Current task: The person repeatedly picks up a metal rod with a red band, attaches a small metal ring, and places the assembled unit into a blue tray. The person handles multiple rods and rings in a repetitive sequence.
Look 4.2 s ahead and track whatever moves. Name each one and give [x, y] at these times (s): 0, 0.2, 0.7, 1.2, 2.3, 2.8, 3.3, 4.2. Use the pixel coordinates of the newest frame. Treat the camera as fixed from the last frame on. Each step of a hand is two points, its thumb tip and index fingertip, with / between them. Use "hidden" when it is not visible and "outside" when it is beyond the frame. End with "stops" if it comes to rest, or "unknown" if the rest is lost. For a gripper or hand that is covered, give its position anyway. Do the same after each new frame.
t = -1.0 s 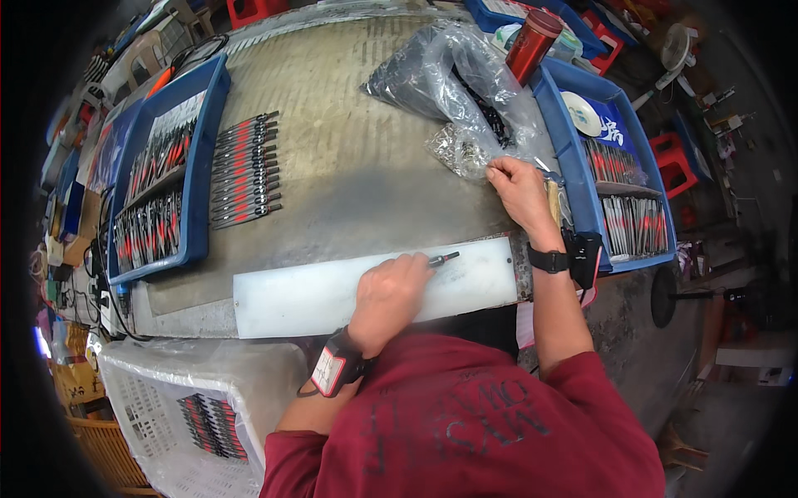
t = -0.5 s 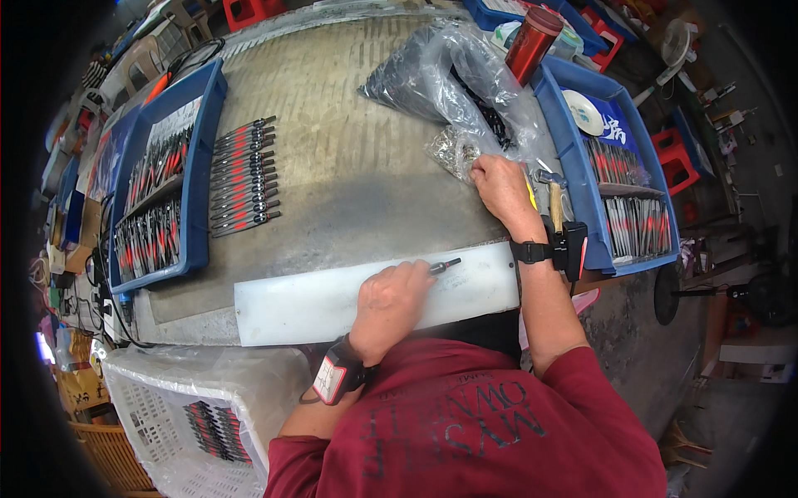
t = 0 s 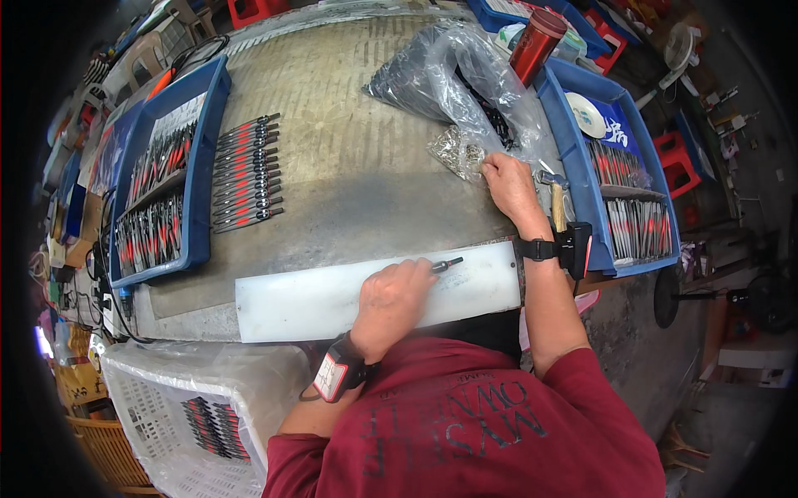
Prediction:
small metal ring: hidden hidden hidden [489, 172] [455, 258] [454, 259] [455, 260] [450, 265]
right hand: [483, 164]/[485, 163] [481, 165]/[485, 165] [482, 165]/[485, 168] [486, 170]/[486, 177] [459, 254]/[459, 253] [458, 259]/[457, 254] [460, 267]/[461, 263] [454, 268]/[458, 265]

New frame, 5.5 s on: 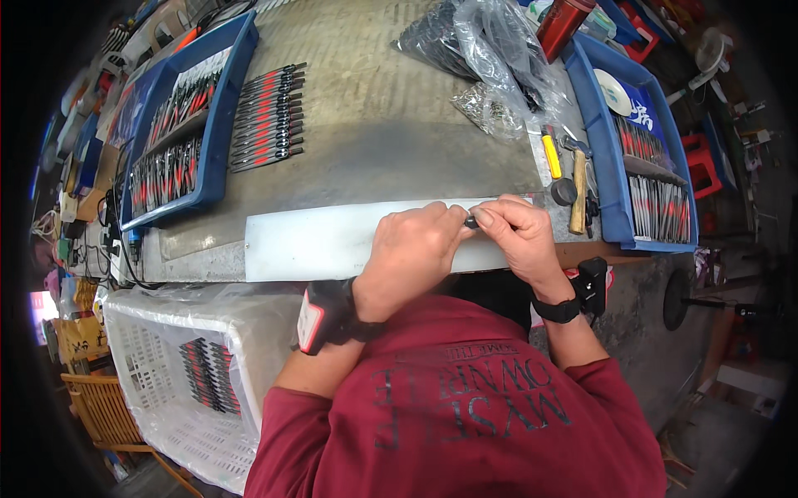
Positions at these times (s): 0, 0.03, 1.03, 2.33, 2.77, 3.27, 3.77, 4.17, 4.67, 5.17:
metal rod with black tip: [470, 222] [471, 220] [474, 220] [476, 243] [474, 243] [471, 239] [468, 235] stops
left hand: [462, 230]/[451, 225] [463, 230]/[452, 225] [464, 230]/[462, 216] [478, 236]/[457, 244] [475, 239]/[451, 240] [472, 245]/[450, 243] [471, 220]/[450, 236] [472, 229]/[447, 235] [473, 237]/[443, 236] [467, 219]/[446, 226]
right hand: [478, 215]/[474, 216] [479, 214]/[476, 215] [482, 211]/[481, 216] [490, 249]/[491, 240] [486, 246]/[488, 238] [485, 255]/[484, 245] [481, 239]/[484, 229] [481, 240]/[480, 230] [477, 246]/[474, 236] [476, 235]/[478, 224]

